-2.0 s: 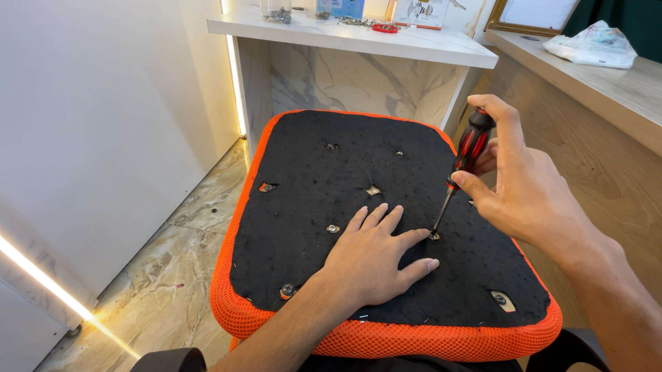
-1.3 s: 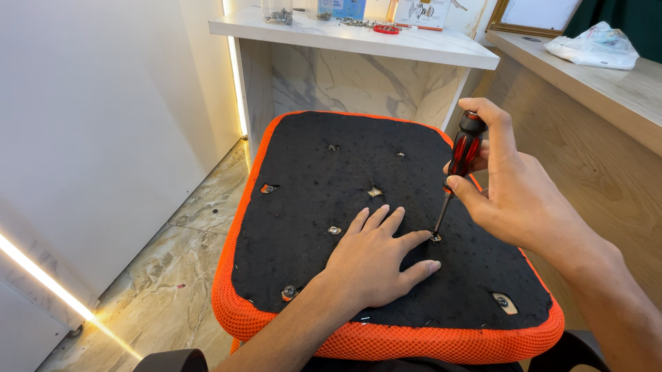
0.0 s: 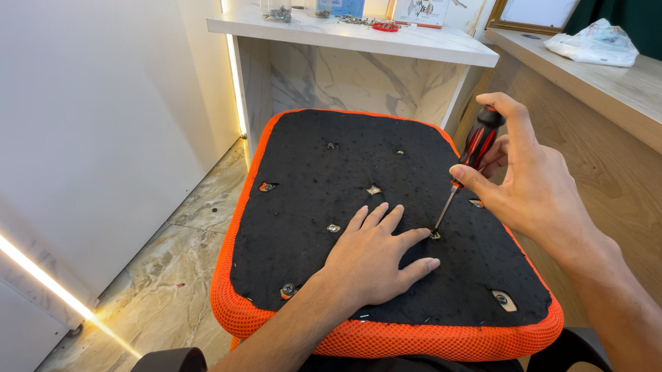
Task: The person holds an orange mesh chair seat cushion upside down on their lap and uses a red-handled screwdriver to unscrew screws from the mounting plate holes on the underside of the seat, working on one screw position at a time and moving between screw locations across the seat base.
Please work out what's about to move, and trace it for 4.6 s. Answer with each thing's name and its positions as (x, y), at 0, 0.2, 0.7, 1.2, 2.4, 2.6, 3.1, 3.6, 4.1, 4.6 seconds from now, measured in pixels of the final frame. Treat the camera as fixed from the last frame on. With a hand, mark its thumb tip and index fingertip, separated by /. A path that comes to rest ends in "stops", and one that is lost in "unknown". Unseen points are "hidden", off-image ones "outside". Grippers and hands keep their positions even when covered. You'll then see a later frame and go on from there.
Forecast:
right hand: (459, 175)/(492, 102) (458, 169)/(487, 93) (457, 171)/(491, 96) (454, 172)/(495, 102) (454, 176)/(478, 98) (454, 178)/(490, 104) (464, 180)/(492, 102) (453, 184)/(487, 107) (464, 180)/(485, 103) (460, 175)/(491, 97)

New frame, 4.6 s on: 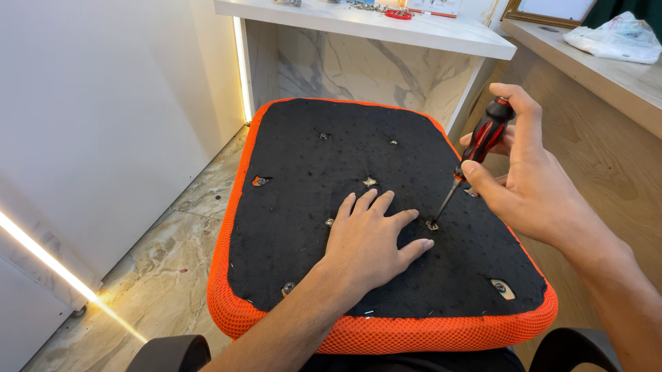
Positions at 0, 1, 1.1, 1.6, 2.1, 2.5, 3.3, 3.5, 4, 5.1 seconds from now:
red and black screwdriver: (480, 144) (481, 143) (486, 145) (495, 147) (482, 145) (483, 145) (477, 143) (471, 139) (479, 141) (481, 147)
right hand: (463, 168)/(500, 87) (465, 159)/(502, 89) (466, 156)/(511, 94) (507, 150)/(465, 155) (488, 154)/(455, 158) (486, 157)/(455, 159) (490, 152)/(450, 149) (476, 151)/(450, 153) (484, 152)/(455, 155) (497, 155)/(457, 156)

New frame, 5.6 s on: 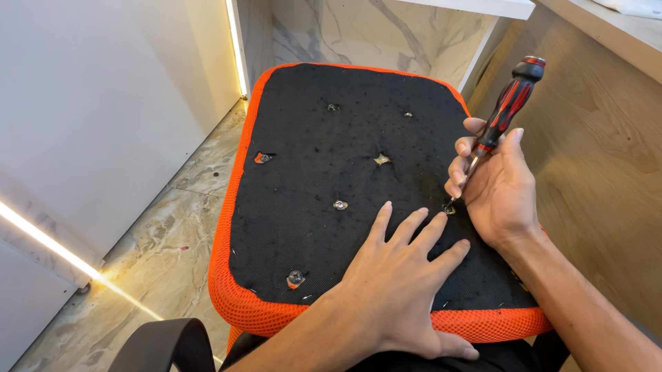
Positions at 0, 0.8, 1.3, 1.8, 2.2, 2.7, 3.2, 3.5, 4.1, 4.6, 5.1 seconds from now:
left hand: (468, 356)/(459, 243) (443, 341)/(480, 259) (454, 249)/(435, 194) (452, 242)/(436, 193) (463, 237)/(440, 195) (461, 236)/(439, 191) (455, 229)/(428, 185) (423, 182)/(418, 137) (439, 186)/(424, 200) (435, 211)/(429, 184) (436, 211)/(432, 205)
right hand: (520, 129)/(469, 126) (507, 132)/(475, 121) (525, 130)/(474, 125) (521, 132)/(473, 124) (494, 137)/(475, 132) (490, 136)/(466, 129) (500, 133)/(468, 127) (505, 135)/(464, 128) (497, 132)/(480, 132) (503, 132)/(477, 134) (492, 134)/(479, 133)

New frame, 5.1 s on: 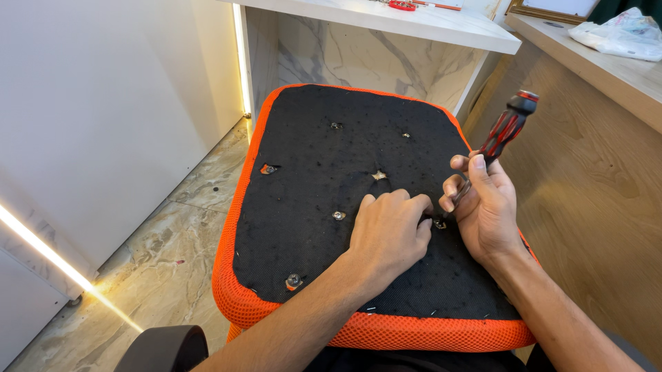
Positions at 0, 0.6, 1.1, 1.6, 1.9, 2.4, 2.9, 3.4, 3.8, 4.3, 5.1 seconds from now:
red and black screwdriver: (495, 143) (486, 140) (495, 141) (495, 142) (487, 140) stops
left hand: (430, 225)/(426, 220) (428, 228)/(427, 234) (426, 232)/(434, 226) (425, 232)/(436, 222) (425, 234)/(434, 227) (425, 235)/(432, 227) (419, 217)/(410, 165) (420, 212)/(422, 197) (440, 206)/(416, 215) (402, 206)/(409, 197) (421, 218)/(418, 214)
right hand: (481, 155)/(469, 154) (489, 157)/(459, 153) (505, 156)/(463, 148) (506, 153)/(464, 143) (473, 158)/(460, 156) (489, 158)/(458, 153) (486, 154)/(461, 151) (484, 155)/(460, 154) (486, 154)/(460, 152) (484, 156)/(461, 154) (497, 155)/(461, 147)

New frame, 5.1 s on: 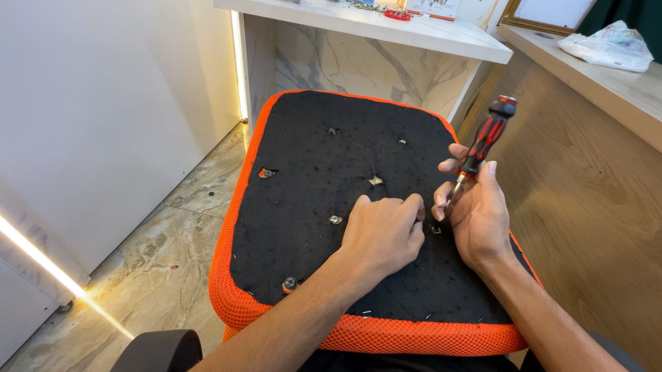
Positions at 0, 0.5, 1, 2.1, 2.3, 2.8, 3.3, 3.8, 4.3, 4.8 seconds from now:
left hand: (417, 224)/(415, 221) (419, 227)/(416, 221) (420, 229)/(416, 224) (424, 233)/(414, 226) stops
right hand: (491, 164)/(457, 155) (488, 163)/(453, 157) (476, 163)/(454, 158) (475, 167)/(452, 166) (482, 166)/(450, 160) (481, 167)/(456, 159) (483, 166)/(455, 163) (488, 163)/(456, 158) (479, 164)/(459, 159) (480, 165)/(455, 161)

